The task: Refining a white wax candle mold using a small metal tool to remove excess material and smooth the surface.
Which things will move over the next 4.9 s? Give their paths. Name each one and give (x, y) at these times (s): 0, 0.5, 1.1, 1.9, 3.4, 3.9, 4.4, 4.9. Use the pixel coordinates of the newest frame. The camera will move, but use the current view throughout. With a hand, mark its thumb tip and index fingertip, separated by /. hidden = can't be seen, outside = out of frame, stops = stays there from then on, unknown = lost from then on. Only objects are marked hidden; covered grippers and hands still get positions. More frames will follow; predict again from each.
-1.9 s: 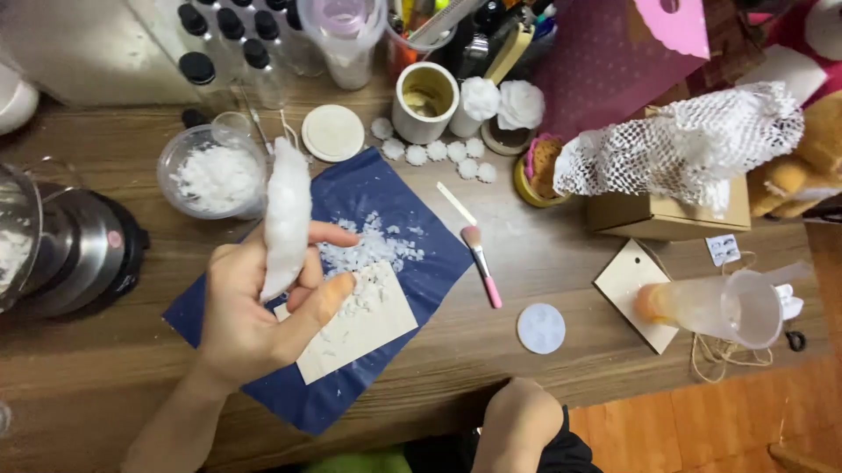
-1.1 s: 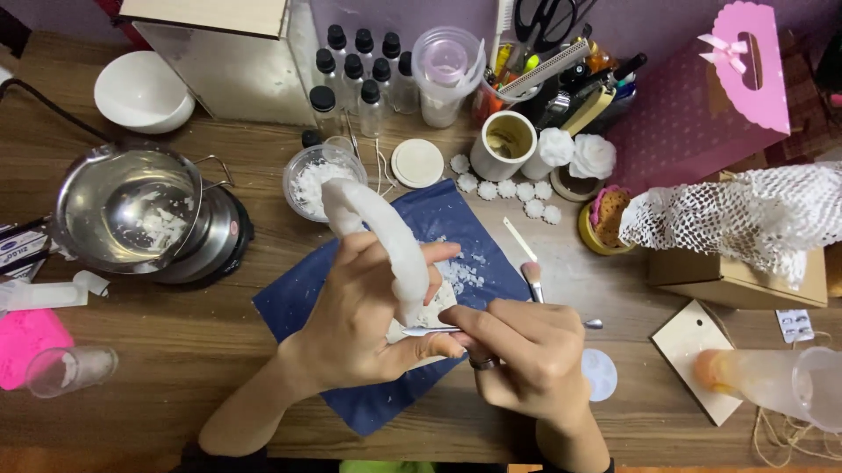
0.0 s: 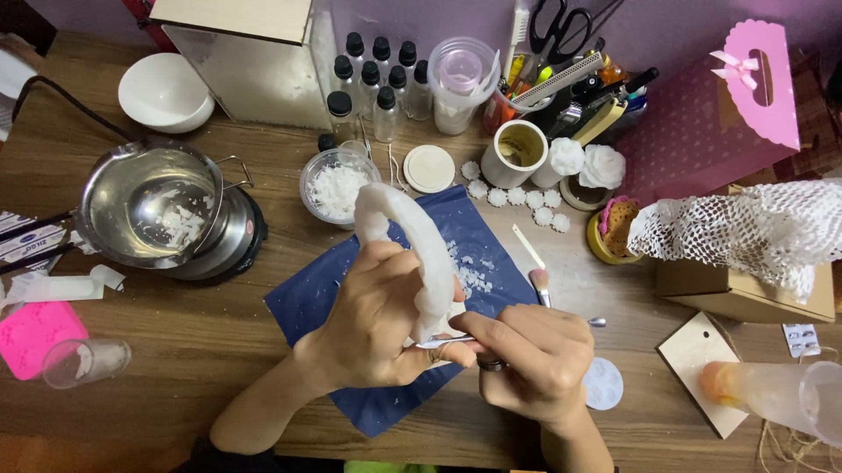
white wax ring: (422, 243) (429, 253) (440, 248) (407, 224) (422, 230) (429, 231) (403, 221) (411, 229)
small metal sculpting tool: (503, 334) (508, 333) (511, 325) (550, 287) (506, 309) (490, 297) (510, 279) (554, 301)
left hand: (470, 362)/(455, 297) (472, 361)/(456, 304) (467, 329)/(466, 323) (448, 265)/(440, 264) (481, 326)/(438, 292) (462, 301)/(427, 286) (468, 298)/(436, 268) (446, 275)/(416, 296)
right hand: (489, 328)/(462, 322) (480, 322)/(465, 315) (474, 316)/(469, 293) (523, 259)/(497, 247) (500, 316)/(469, 307) (474, 283)/(457, 294) (486, 269)/(474, 270) (525, 286)/(510, 277)

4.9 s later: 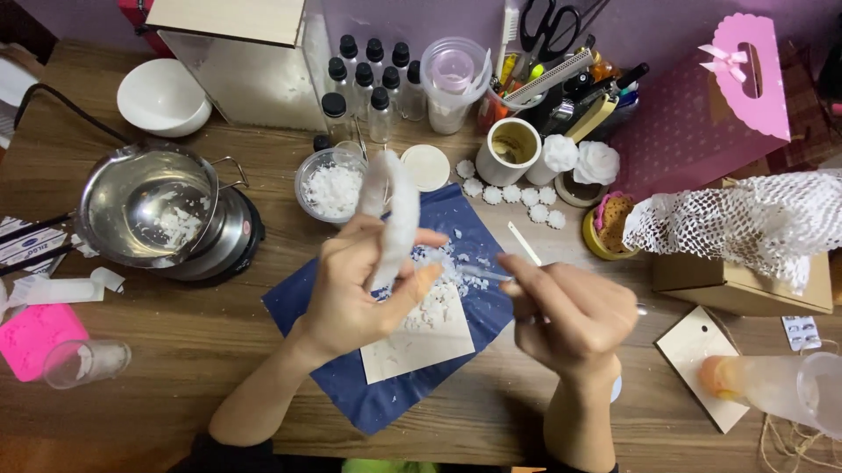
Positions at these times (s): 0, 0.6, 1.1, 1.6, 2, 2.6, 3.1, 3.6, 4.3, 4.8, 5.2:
white wax ring: (400, 221) (428, 239) (421, 242) (417, 232) (415, 234) (402, 246) (384, 226) (396, 222) (431, 230) (399, 228) (408, 234)
small metal sculpting tool: (542, 289) (486, 309) (486, 317) (490, 305) (488, 301) (485, 298) (535, 289) (536, 291) (487, 306) (485, 306) (497, 304)
left hand: (435, 266)/(406, 287) (464, 338)/(434, 304) (460, 352)/(441, 300) (463, 325)/(445, 292) (475, 325)/(439, 298) (466, 298)/(435, 281) (449, 295)/(429, 265) (435, 263)/(416, 283) (466, 328)/(454, 275) (461, 333)/(434, 275) (464, 324)/(444, 291)
right hand: (512, 275)/(499, 267) (484, 307)/(450, 300) (470, 316)/(453, 316) (485, 308)/(455, 304) (459, 291)/(446, 300) (470, 279)/(446, 289) (491, 281)/(487, 277) (493, 277)/(489, 277) (460, 309)/(442, 298) (466, 308)/(442, 303) (486, 306)/(451, 304)

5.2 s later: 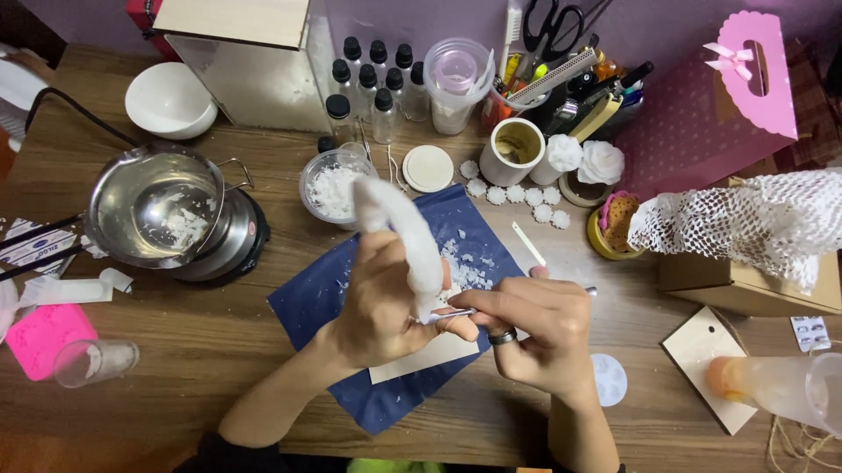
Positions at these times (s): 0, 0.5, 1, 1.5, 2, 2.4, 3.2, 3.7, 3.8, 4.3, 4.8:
white wax ring: (413, 235) (392, 219) (395, 224) (420, 232) (438, 233) (429, 215) (411, 212) (429, 231) (424, 227) (434, 232) (412, 216)
small metal sculpting tool: (503, 305) (503, 314) (510, 311) (500, 312) (507, 307) (501, 290) (550, 279) (539, 287) (541, 287) (548, 288) (553, 293)
left hand: (469, 324)/(449, 292) (468, 343)/(438, 277) (469, 347)/(450, 265) (465, 344)/(449, 298) (476, 336)/(452, 285) (473, 297)/(437, 273) (454, 282)/(421, 267) (448, 272)/(447, 269) (445, 269)/(444, 261) (444, 285)/(446, 272) (445, 285)/(436, 266)
right hand: (491, 306)/(457, 304) (478, 317)/(464, 312) (485, 311)/(462, 311) (484, 309)/(462, 307) (506, 318)/(466, 303) (473, 278)/(458, 287) (517, 270)/(504, 259) (494, 277)/(486, 275) (499, 276)/(492, 273) (507, 278)/(499, 271) (519, 280)/(501, 263)

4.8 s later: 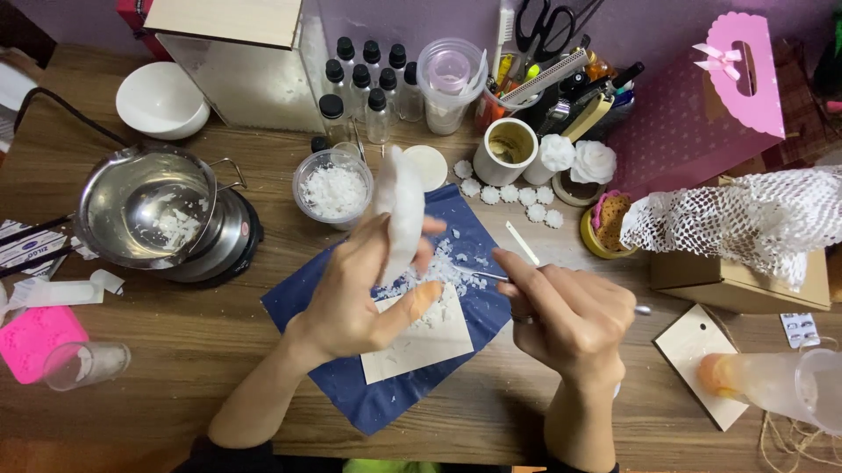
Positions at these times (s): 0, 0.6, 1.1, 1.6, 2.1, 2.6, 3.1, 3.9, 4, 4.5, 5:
white wax ring: (405, 215) (437, 299) (462, 269) (460, 275) (453, 266) (439, 227) (456, 255) (443, 217) (441, 215) (447, 211) (469, 271)
small metal sculpting tool: (546, 290) (479, 296) (529, 254) (542, 251) (523, 242) (500, 233) (511, 245) (500, 267) (504, 263) (504, 242) (529, 245)
left hand: (439, 284)/(429, 265) (449, 326)/(418, 320) (417, 255)/(442, 192) (433, 264)/(488, 233) (459, 240)/(465, 205) (415, 235)/(409, 213) (474, 278)/(467, 285) (443, 264)/(432, 233) (438, 264)/(431, 198) (449, 243)/(466, 196) (428, 237)/(428, 229)
right hand: (512, 278)/(495, 261) (449, 310)/(453, 276) (501, 281)/(493, 249) (510, 254)/(487, 234) (494, 234)/(489, 224) (482, 229)/(482, 214) (480, 236)/(479, 226) (463, 268)/(462, 264) (469, 264)/(465, 250) (470, 257)/(478, 222) (500, 248)/(493, 249)

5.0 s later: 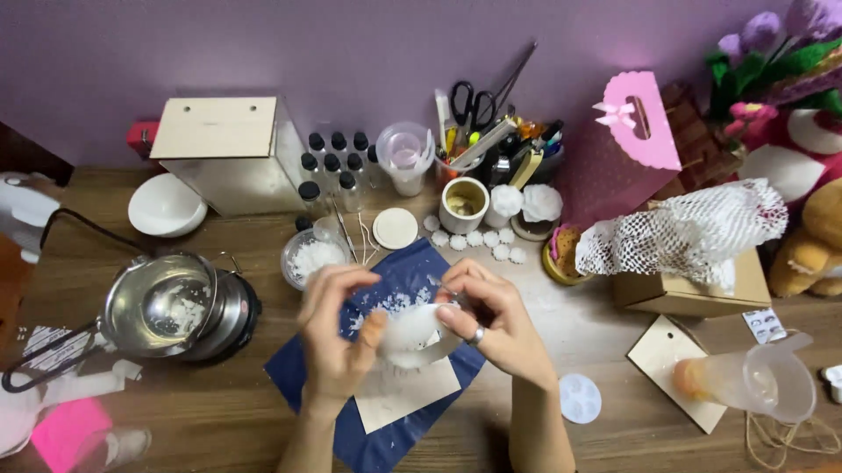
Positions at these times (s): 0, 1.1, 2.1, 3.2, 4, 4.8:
white wax ring: (416, 331) (379, 289) (377, 265) (374, 256) (373, 273) (380, 270)
small metal sculpting tool: (463, 302) (451, 289) (458, 308) (426, 325) stops
left hand: (373, 313)/(381, 301) (388, 333)/(421, 306) (387, 303)/(412, 272) (416, 338)/(402, 273) (416, 343)/(403, 306) (422, 336)/(408, 293)
right hand: (439, 309)/(438, 309) (442, 285)/(438, 290) (436, 305)/(429, 305) (421, 326)/(406, 325) (422, 332)/(409, 333) (418, 327)/(411, 337)

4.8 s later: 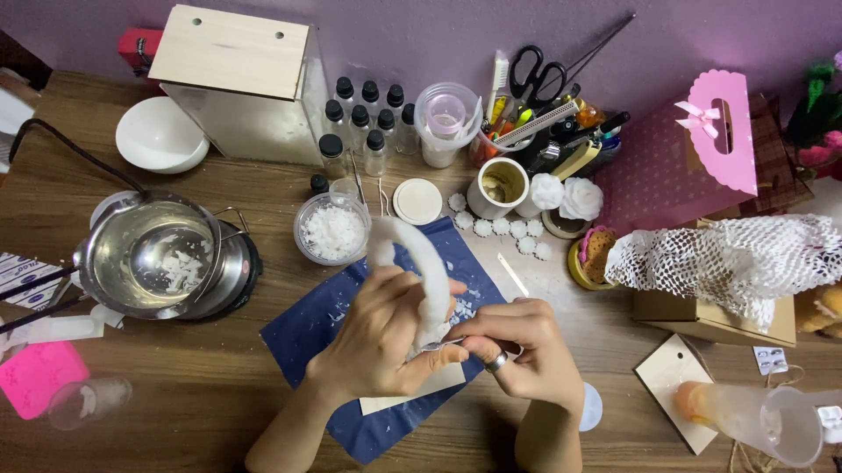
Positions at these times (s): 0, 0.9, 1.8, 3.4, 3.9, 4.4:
white wax ring: (428, 265) (437, 269) (434, 266) (419, 285) (440, 259) (438, 273)
small metal sculpting tool: (476, 340) (486, 341) (490, 331) (538, 344) hidden hidden
left hand: (470, 353)/(457, 297) (457, 344)/(445, 326) (476, 346)/(436, 316) (453, 322)/(450, 319) (469, 306)/(435, 321) (465, 329)/(436, 332)
right hand: (468, 343)/(449, 345) (464, 348)/(445, 334) (468, 328)/(461, 344) (512, 345)/(501, 323) unknown

